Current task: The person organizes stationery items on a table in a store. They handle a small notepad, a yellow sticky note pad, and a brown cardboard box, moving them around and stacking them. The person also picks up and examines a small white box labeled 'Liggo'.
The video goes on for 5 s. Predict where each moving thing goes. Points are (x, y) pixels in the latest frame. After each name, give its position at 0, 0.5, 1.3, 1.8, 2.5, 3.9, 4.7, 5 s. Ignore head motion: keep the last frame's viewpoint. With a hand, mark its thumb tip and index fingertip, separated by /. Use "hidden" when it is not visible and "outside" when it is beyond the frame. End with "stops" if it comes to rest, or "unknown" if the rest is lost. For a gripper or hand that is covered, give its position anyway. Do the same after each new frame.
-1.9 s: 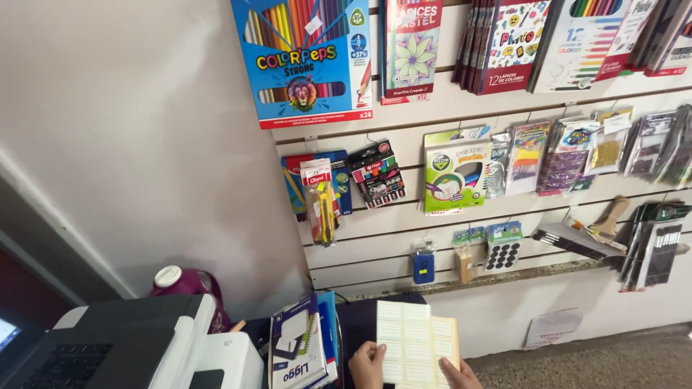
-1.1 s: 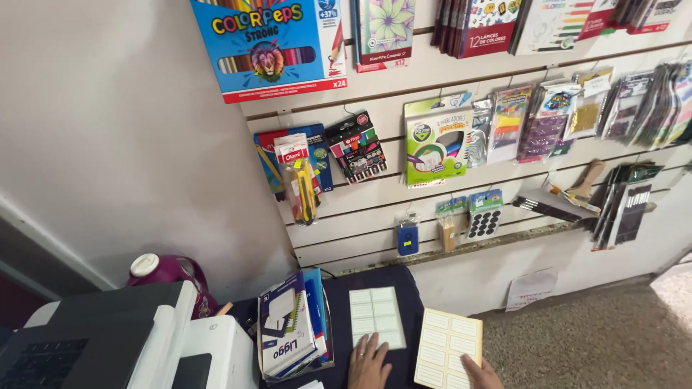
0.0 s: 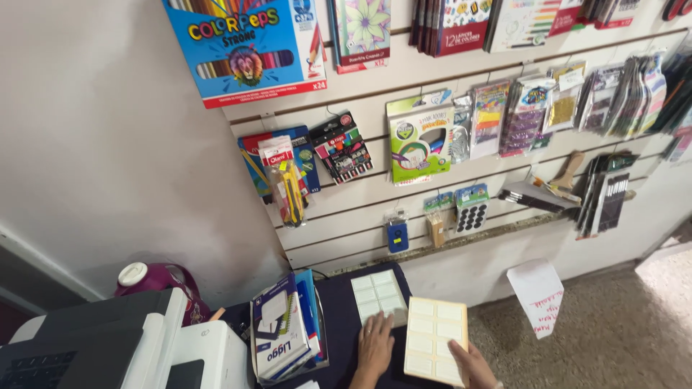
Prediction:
stack of yellow-edged label sheets: (436, 340) (433, 333) (455, 344) (461, 344) (455, 342) (439, 345) (450, 364) (451, 368)
sheet of white labels: hidden hidden hidden hidden hidden (432, 313) (388, 284) (390, 285)
left hand: (393, 335)/(392, 310) (412, 332)/(404, 326) (370, 313)/(366, 316) (365, 306)/(361, 314) (384, 322)/(383, 306) (408, 336)/(406, 336) (367, 302)/(364, 303) (365, 304)/(363, 308)
right hand: (450, 342)/(439, 336) (446, 333)/(439, 327) (469, 346)/(462, 343) (474, 344)/(466, 337) (470, 343)/(463, 339) (452, 342)/(445, 336) (462, 361)/(457, 360) (463, 366)/(459, 362)

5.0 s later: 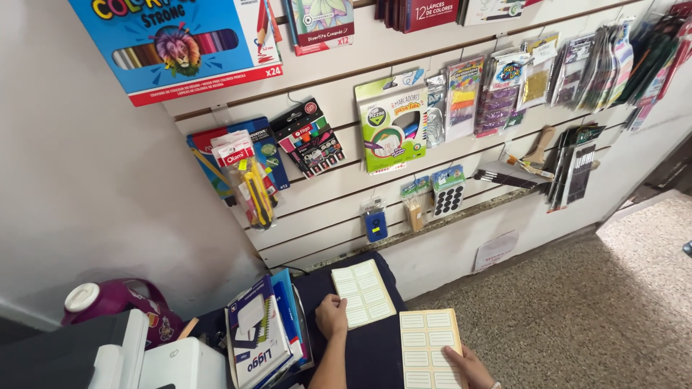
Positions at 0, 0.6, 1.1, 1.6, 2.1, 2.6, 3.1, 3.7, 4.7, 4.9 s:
sheet of white labels: (362, 293) (364, 291) (359, 312) (359, 312) (359, 312) (359, 312) hidden hidden hidden hidden
sheet of white labels: hidden hidden hidden hidden (414, 344) (371, 301) (361, 295) stops
left hand: (344, 297)/(342, 301) (345, 299)/(335, 300) (393, 335)/(392, 331) (398, 347)/(392, 342) (391, 343)/(389, 344) (350, 304)/(348, 305) (342, 300)/(341, 306) (341, 301)/(340, 310) (399, 346)/(401, 340) (399, 349)/(397, 338)

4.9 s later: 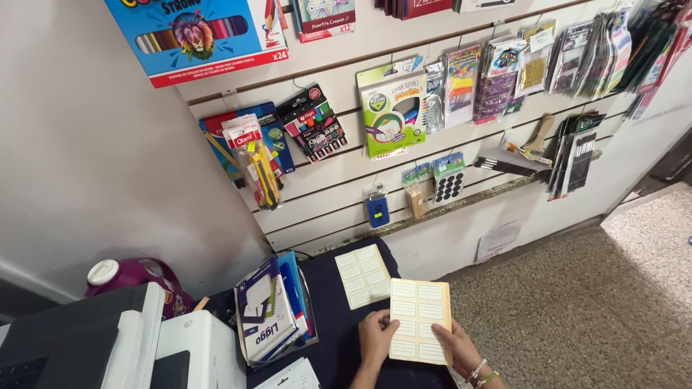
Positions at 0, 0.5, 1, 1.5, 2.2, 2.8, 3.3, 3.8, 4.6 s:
stack of yellow-edged label sheets: (421, 321) (427, 325) (433, 325) (436, 323) (433, 320) (425, 322) (426, 324) (429, 325) (438, 331)
sheet of white labels: hidden (396, 307) (360, 273) (361, 273) (362, 271) (364, 274) (364, 274) (364, 274) hidden
sheet of white labels: hidden hidden hidden hidden hidden hidden hidden (418, 318) (367, 278)
left hand: (397, 321)/(395, 311) (376, 307)/(374, 306) (345, 275)/(342, 280) (345, 277)/(343, 287) (353, 277)/(350, 282) (406, 322)/(400, 319) (403, 325)/(398, 322) (396, 318)/(395, 319) (349, 283)/(349, 289)
right hand: (431, 326)/(428, 314) (436, 326)/(431, 319) (445, 325)/(440, 319) (448, 324)/(441, 316) (445, 321)/(440, 315) (437, 323)/(431, 315) (438, 325)/(432, 316) (440, 326)/(435, 317) (450, 332)/(445, 324)

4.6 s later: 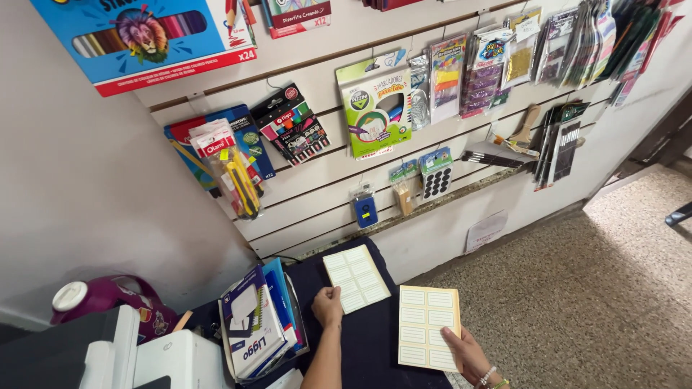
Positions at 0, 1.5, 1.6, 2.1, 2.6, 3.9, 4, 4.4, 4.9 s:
stack of yellow-edged label sheets: (429, 328) (430, 331) (429, 329) (417, 324) (415, 324) (432, 331) (434, 332) stops
left hand: (338, 284)/(338, 290) (336, 286)/(332, 296) (340, 284)/(335, 291) (392, 325)/(387, 317) (390, 326)/(386, 323) (333, 288)/(332, 292) stops
right hand: (442, 329)/(436, 321) (444, 331)/(438, 326) (442, 329)/(435, 322) (428, 325)/(421, 316) (426, 325)/(421, 315) (445, 331)/(439, 324) (447, 332)/(441, 324) (448, 334)/(442, 328) (450, 337)/(444, 329)

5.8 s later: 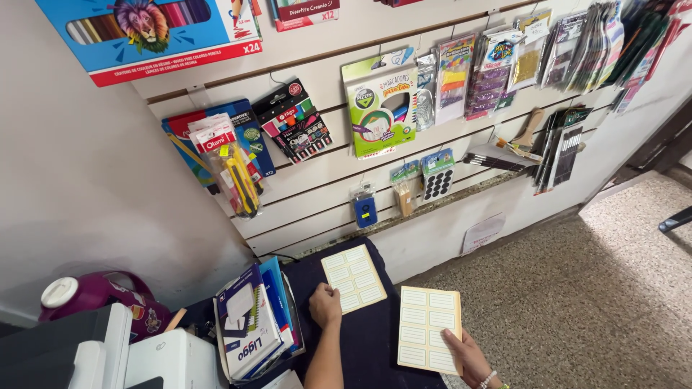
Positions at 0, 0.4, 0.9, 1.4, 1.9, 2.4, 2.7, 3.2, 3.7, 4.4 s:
sheet of white labels: hidden hidden hidden hidden (415, 323) (396, 312) (367, 287) (353, 284) stops
left hand: (335, 288)/(333, 291) (333, 287)/(332, 291) (375, 311)/(375, 313) (394, 328)/(391, 324) (392, 327)/(390, 325) (373, 313)/(370, 308) (347, 293)/(344, 289) (336, 287)/(333, 288) (335, 290)/(333, 294) (333, 294)/(332, 297)

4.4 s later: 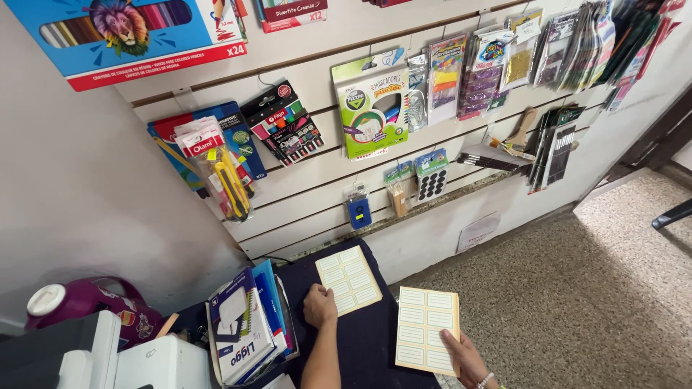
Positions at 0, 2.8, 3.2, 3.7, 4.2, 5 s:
stack of yellow-edged label sheets: (427, 331) (397, 336) (406, 333) (412, 340) (418, 346) (423, 341)
sheet of white labels: hidden hidden hidden (404, 334) (381, 318) (350, 287)
left hand: (327, 290)/(327, 293) (375, 343)/(374, 338) (380, 337)/(376, 332) (379, 336)/(379, 337) (360, 324)/(358, 322) (334, 297)/(333, 303)
right hand: (441, 331)/(436, 326) (410, 344)/(407, 333) (417, 337)/(413, 328) (424, 341)/(418, 331) (426, 347)/(420, 336) (435, 345)/(430, 334)

